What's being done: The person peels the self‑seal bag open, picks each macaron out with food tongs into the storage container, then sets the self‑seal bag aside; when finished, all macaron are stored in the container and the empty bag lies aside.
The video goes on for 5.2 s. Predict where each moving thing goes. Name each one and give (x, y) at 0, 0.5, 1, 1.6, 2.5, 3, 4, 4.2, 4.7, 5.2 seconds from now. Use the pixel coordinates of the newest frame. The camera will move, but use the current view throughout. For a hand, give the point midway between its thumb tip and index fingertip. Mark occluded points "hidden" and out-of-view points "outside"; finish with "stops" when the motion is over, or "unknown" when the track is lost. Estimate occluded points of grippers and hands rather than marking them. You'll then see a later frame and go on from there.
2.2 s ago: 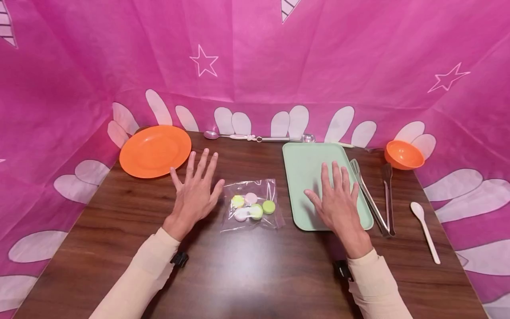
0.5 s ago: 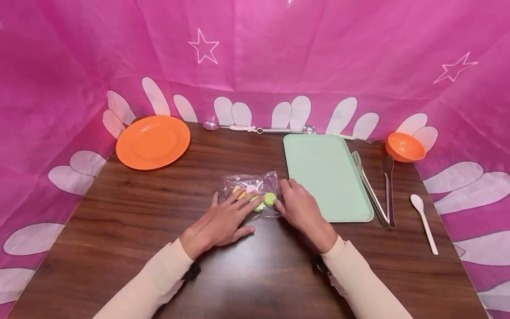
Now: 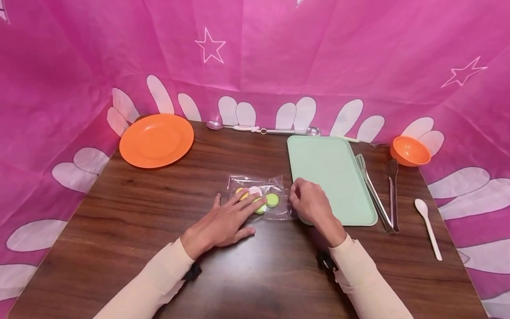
metal food tongs: (386, 195) (386, 195) (386, 195) (386, 195) (379, 187) (381, 190) (338, 205) (335, 204) (334, 201) (310, 206)
left hand: (266, 216) (265, 216) (253, 196) (256, 200) (264, 206) (257, 198) (251, 200) (248, 201) (247, 195) (245, 197)
right hand: (297, 193) (288, 179) (323, 181) (392, 189) (391, 188) (399, 197) (364, 215) (359, 214) (357, 211) (332, 214)

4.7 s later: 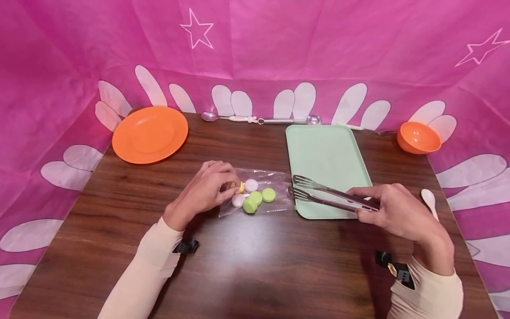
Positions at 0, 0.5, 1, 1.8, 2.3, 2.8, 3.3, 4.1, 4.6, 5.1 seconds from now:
metal food tongs: (335, 196) (309, 201) (316, 192) (345, 158) (329, 197) (294, 203) (289, 203) (358, 166) (321, 195) (286, 203)
green macaron: (269, 195) (269, 195) (278, 180) (318, 145) stops
green macaron: (256, 198) (256, 198) (256, 198) (256, 198) (256, 198) (256, 198) (249, 198) (307, 130) stops
right hand: (361, 206) (334, 209) (344, 201) (367, 173) (356, 205) (321, 210) (316, 210) (383, 179) (347, 202) (313, 209)

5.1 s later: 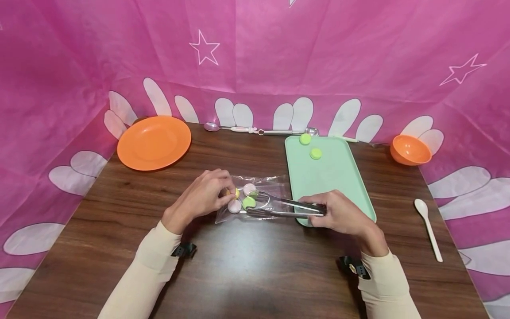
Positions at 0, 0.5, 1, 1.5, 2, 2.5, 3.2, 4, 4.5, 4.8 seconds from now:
metal food tongs: (286, 206) (294, 200) (348, 174) (357, 168) (312, 200) (280, 197) (305, 185) (348, 173) (293, 202) (275, 200)
green macaron: (249, 203) (259, 196) (327, 155) (340, 155) stops
pink macaron: (249, 190) (249, 190) (249, 190) (249, 190) (249, 190) (249, 190) (273, 173) (326, 161) stops
right hand: (311, 215) (319, 210) (369, 189) (380, 185) (339, 209) (303, 207) (329, 197) (372, 189) (319, 210) (299, 209)

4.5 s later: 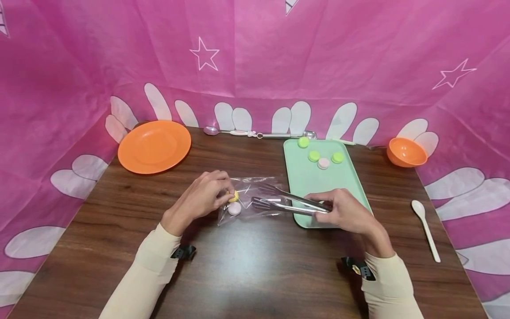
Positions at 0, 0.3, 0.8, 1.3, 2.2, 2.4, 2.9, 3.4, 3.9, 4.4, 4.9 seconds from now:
metal food tongs: (292, 203) (274, 202) (274, 198) (268, 205) (269, 204) (274, 201) (271, 206) (265, 205) (319, 180) (327, 185) (276, 209)
yellow macaron: (234, 196) (234, 196) (243, 187) (241, 194) (238, 195) (234, 199) (234, 199) (231, 199) (283, 162) (312, 162) (312, 162)
right hand: (317, 211) (298, 210) (295, 208) (291, 216) (293, 213) (297, 212) (293, 209) (288, 212) (340, 193) (350, 197) (303, 216)

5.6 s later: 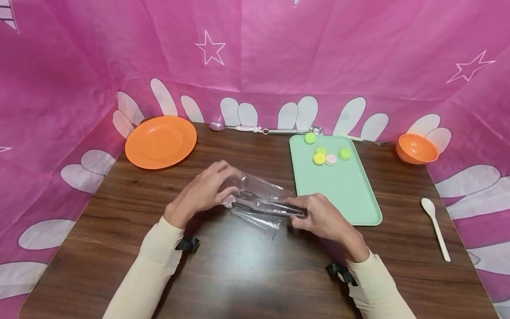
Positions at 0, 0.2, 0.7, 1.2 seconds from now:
clear self-seal plastic bag: (254, 201) (252, 201) (250, 198) (241, 184)
metal food tongs: (269, 205) (267, 206) (264, 206) (322, 180)
pink macaron: (229, 201) (229, 201) (227, 200) (283, 164)
left hand: (242, 185) (234, 185) (227, 184) (216, 182)
right hand: (292, 212) (290, 212) (288, 213) (338, 193)

